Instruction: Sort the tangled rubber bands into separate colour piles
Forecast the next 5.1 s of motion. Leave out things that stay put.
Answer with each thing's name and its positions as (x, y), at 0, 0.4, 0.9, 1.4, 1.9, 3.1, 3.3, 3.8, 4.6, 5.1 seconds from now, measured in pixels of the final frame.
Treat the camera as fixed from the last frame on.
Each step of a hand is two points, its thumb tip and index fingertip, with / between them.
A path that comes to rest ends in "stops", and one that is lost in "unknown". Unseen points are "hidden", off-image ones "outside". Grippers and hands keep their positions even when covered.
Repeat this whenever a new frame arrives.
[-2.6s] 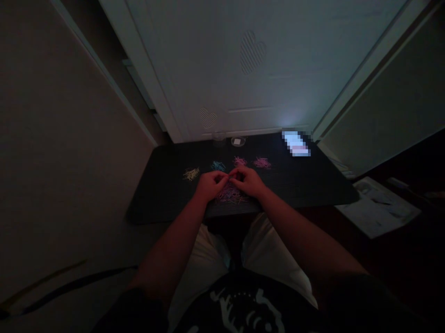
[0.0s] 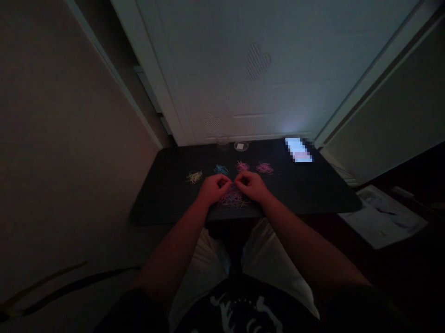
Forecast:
purple rubber band: hidden hidden hidden hidden hidden hidden (237, 179) (241, 175) (271, 167) (271, 167)
right hand: (237, 183)/(235, 184) (235, 184)/(235, 184) (235, 184)/(234, 186) (235, 185)/(234, 186) (237, 182)/(237, 184) (237, 181)/(237, 183) (237, 180)/(238, 183) (241, 177)/(240, 178) (273, 167)/(271, 168) (273, 168)/(272, 168)

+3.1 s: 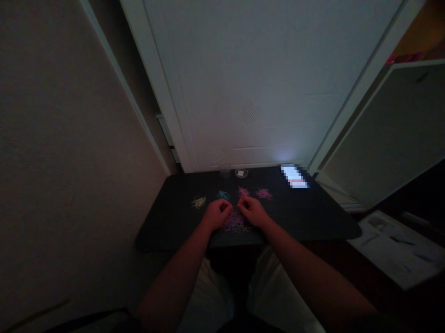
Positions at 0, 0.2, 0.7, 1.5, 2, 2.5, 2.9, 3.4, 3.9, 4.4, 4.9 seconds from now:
purple rubber band: hidden (239, 205) (243, 200) (271, 192) (271, 193) (273, 191) (271, 193) (271, 191) hidden hidden hidden
right hand: (239, 206)/(239, 208) (240, 205)/(240, 208) (243, 202)/(242, 203) (272, 192)/(272, 194) (273, 194)/(272, 194) (274, 193)/(272, 193) (273, 194)/(272, 194) (276, 194)/(271, 190) (245, 211)/(241, 210) (240, 208)/(239, 210) (237, 207)/(237, 209)

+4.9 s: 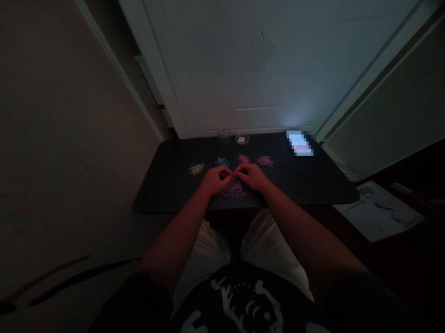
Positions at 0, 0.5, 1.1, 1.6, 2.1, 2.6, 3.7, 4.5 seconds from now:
right hand: (235, 174)/(235, 176) (239, 172)/(237, 174) (235, 176)/(234, 176) (235, 178)/(234, 176) (246, 173)/(243, 173) (237, 174)/(235, 175) (237, 175)/(234, 175) (235, 178)/(234, 176)

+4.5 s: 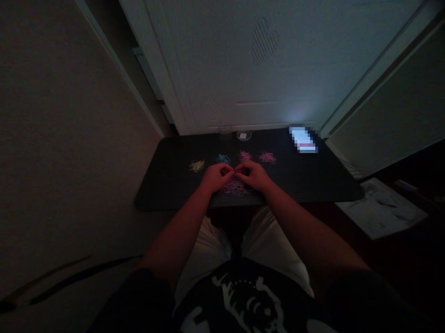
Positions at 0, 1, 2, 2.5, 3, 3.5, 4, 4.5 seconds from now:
pink rubber band: hidden hidden hidden hidden hidden hidden (239, 170) (248, 160)
right hand: (237, 175)/(235, 173) (240, 171)/(239, 172) (241, 170)/(239, 173) (241, 171)/(239, 173) (241, 171)/(240, 173) (240, 170)/(240, 173) (241, 171)/(240, 174) (248, 162)/(246, 164)

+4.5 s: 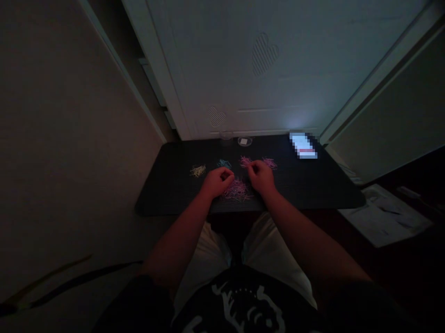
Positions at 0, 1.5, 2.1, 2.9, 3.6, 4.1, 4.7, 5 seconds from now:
small tangle of pink and purple rubber bands: (234, 175) (238, 176) (236, 175) (240, 174) (241, 174) (242, 170) stops
left hand: (233, 177)/(233, 177) (238, 182)/(237, 177) (234, 178)/(233, 177) (238, 179)/(231, 156) (235, 176)/(229, 171) (239, 175)/(235, 167) (238, 165)/(239, 130) (239, 156)/(241, 130)
right hand: (249, 167)/(247, 169) (239, 175)/(237, 176) (239, 176)/(237, 176) (241, 176)/(241, 176) (241, 175)/(242, 176) (243, 172)/(244, 174) stops

